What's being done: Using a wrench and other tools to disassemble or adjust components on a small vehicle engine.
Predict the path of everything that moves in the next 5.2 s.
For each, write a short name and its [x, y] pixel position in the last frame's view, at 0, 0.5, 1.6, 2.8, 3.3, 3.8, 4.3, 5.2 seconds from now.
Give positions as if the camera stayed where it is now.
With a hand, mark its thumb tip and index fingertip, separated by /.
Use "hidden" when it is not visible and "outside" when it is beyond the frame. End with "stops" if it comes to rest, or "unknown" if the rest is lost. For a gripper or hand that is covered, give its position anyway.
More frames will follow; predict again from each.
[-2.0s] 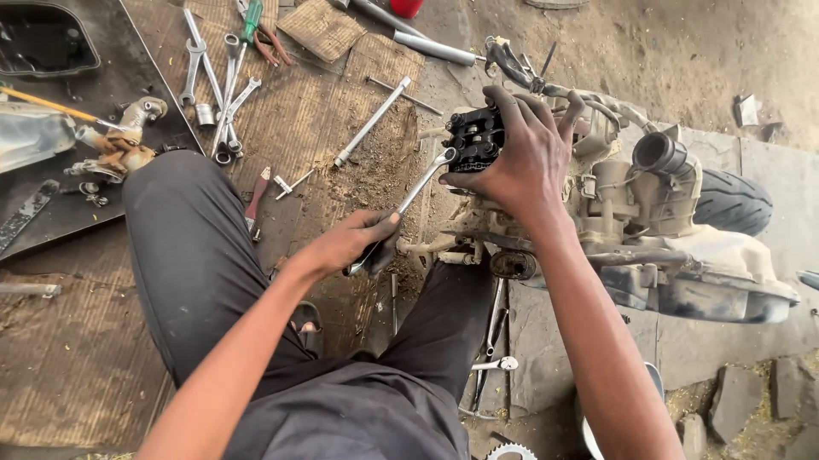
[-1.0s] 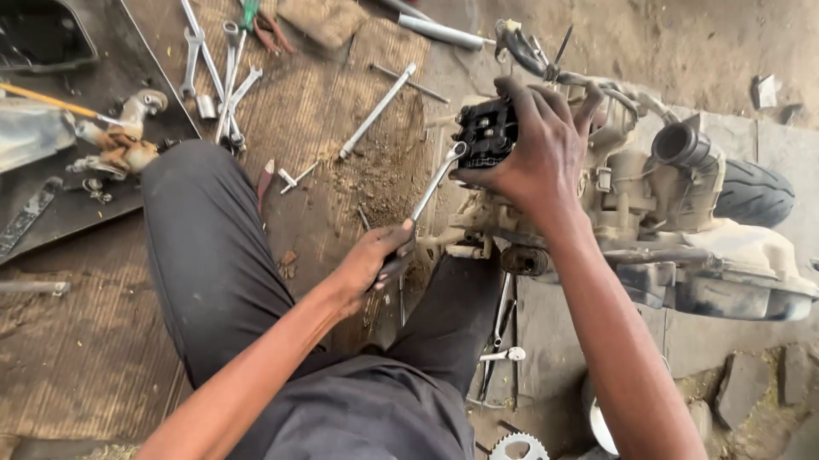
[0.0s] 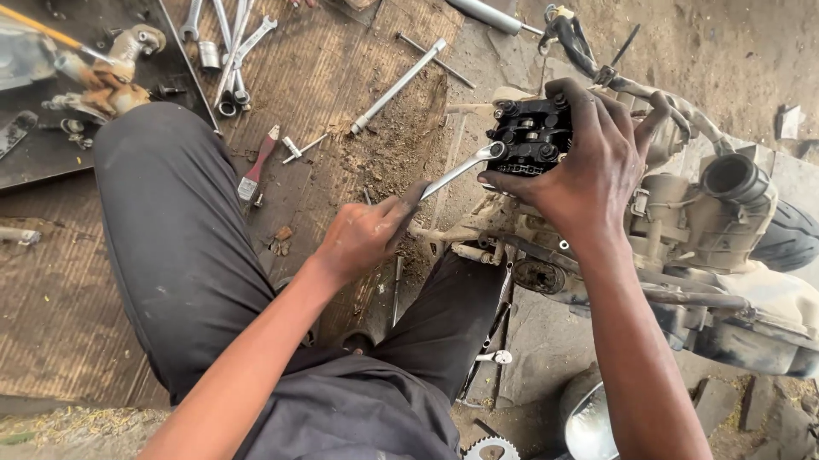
silver offset ring wrench: [427, 192] [426, 202] [439, 162] [443, 166] [433, 164] [434, 175] stops
left hand: [406, 216]/[422, 176] [410, 222]/[420, 185] [421, 170]/[402, 202] [422, 182]/[414, 213] [421, 177]/[415, 194] [429, 181]/[412, 205] [424, 181]/[401, 211] [417, 179]/[393, 214]
right hand: [482, 176]/[559, 86] [488, 188]/[571, 89] [490, 188]/[563, 98] [482, 185]/[564, 86] [475, 186]/[580, 68] [476, 190]/[574, 70] [475, 194]/[569, 73] [471, 196]/[561, 83]

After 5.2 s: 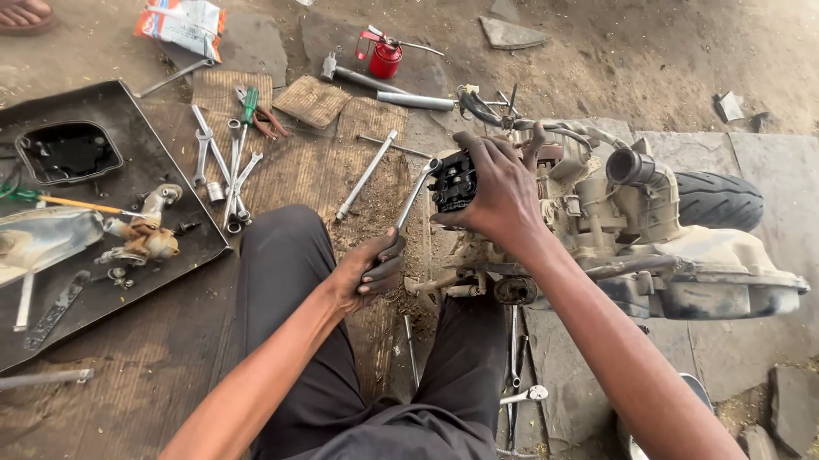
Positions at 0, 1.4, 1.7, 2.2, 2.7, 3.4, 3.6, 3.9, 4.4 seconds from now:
left hand: [388, 229]/[378, 260] [394, 236]/[390, 207] [389, 244]/[381, 211] [390, 235]/[384, 208] [391, 232]/[388, 205] [397, 246]/[391, 219] [390, 244]/[386, 222] [386, 243]/[384, 222] [393, 235]/[392, 221]
right hand: [432, 228]/[460, 132] [429, 223]/[455, 130] [428, 227]/[455, 136] [431, 226]/[461, 137] [435, 223]/[464, 140] [494, 200]/[531, 102] [649, 195]/[554, 151] [633, 247]/[546, 196] [536, 323]/[523, 281]

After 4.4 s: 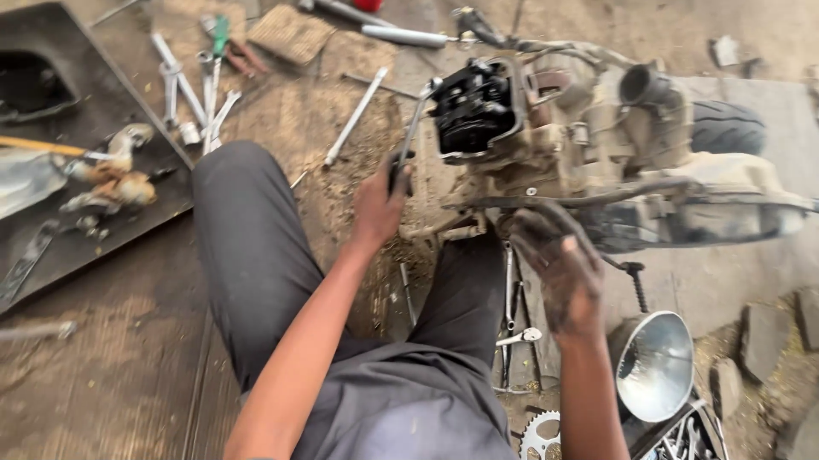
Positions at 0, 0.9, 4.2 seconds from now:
silver offset ring wrench: [409, 135] [421, 159] [421, 159]
left hand: [406, 169]/[404, 155] [287, 163]/[269, 145] [340, 244]/[327, 215]
right hand: [569, 245]/[551, 207] [411, 301]/[413, 258] [645, 373]/[648, 369]

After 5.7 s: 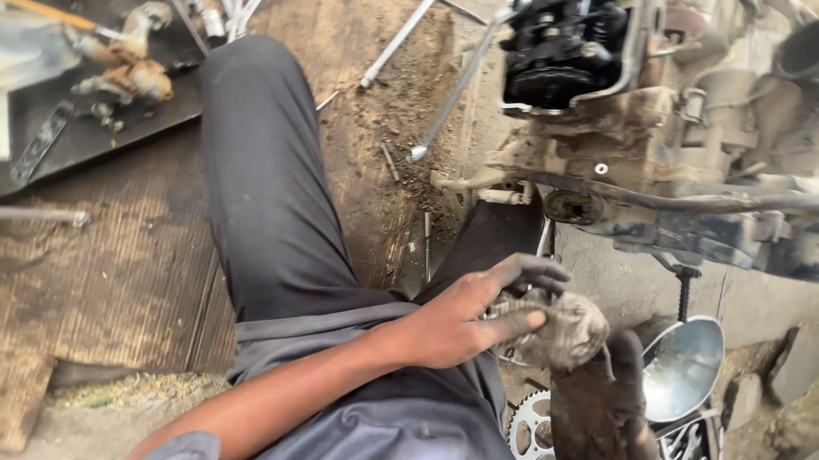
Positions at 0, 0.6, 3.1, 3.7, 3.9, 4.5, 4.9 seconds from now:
dirty striped rag: [557, 330] [421, 225] [471, 313] [471, 305] [463, 298] [438, 227] [412, 239]
left hand: [543, 328]/[563, 280] [500, 295]/[507, 263] [487, 295]/[496, 293] [473, 282]/[480, 292] [464, 270]/[472, 279] [469, 287]/[457, 244] [445, 238]/[429, 223]
right hand: outside/[626, 396] [614, 303]/[508, 247] [533, 367]/[557, 248] [518, 352]/[561, 238] [500, 327]/[532, 218] [470, 285]/[516, 187] [463, 290]/[533, 202]

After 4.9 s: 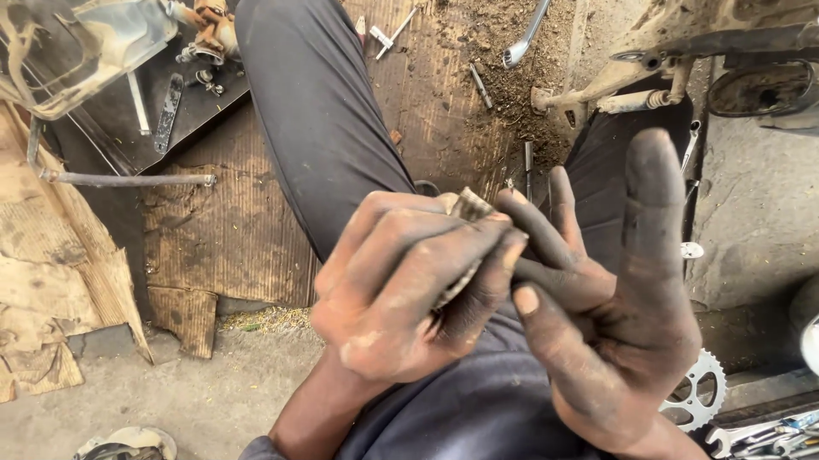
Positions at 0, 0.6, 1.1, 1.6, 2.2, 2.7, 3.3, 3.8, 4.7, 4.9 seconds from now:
dirty striped rag: [463, 236] [397, 254] [483, 306] [494, 309] [501, 325] [498, 339] [503, 356] [448, 306] [455, 277] [451, 281]
left hand: [512, 230]/[485, 215] [412, 232]/[392, 206] [537, 297]/[524, 258] [562, 319]/[542, 276] [571, 331]/[557, 292] [568, 350]/[552, 314] [577, 363]/[555, 325] [467, 289]/[450, 254] [472, 268]/[462, 256] [467, 262]/[458, 253]
right hand: [539, 291]/[664, 163] [566, 300]/[629, 153] [589, 312]/[690, 170] [600, 321]/[706, 193] [626, 348]/[682, 170] [588, 346]/[737, 193] [609, 357]/[720, 199] [589, 373]/[604, 202] [440, 428]/[463, 280] [434, 428]/[455, 286]

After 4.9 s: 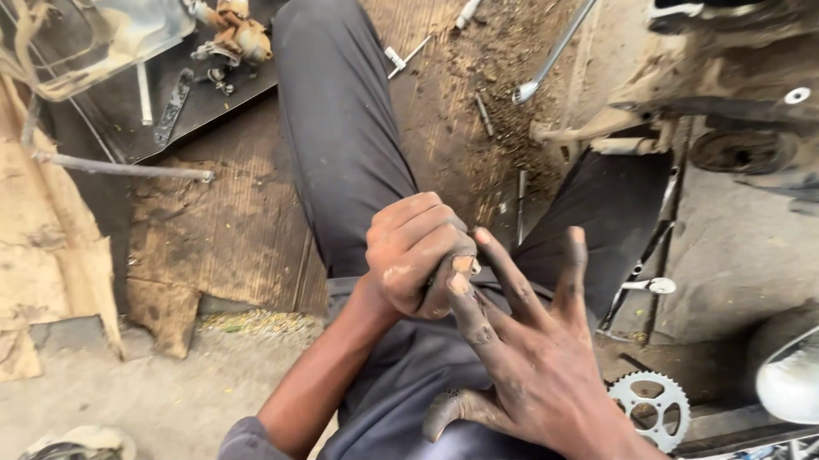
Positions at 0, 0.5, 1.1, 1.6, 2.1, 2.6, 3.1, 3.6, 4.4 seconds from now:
dirty striped rag: [454, 266] [374, 221] [495, 326] [436, 216] [417, 238] [461, 309] [478, 317] [486, 321] [456, 262]
left hand: [470, 248]/[462, 241] [310, 194]/[386, 194] [527, 299]/[499, 286] [442, 205]/[418, 211] [432, 197]/[438, 220] [526, 342]/[527, 307] [541, 366]/[548, 330] [548, 386]/[561, 338] [516, 294]/[511, 244]
right hand: [429, 409]/[460, 267] [477, 326]/[453, 295] [520, 307]/[536, 306] [532, 299]/[496, 289] [535, 315]/[510, 310] [503, 326]/[510, 300] [503, 316]/[538, 241] [503, 317]/[514, 253] [640, 379]/[641, 225]

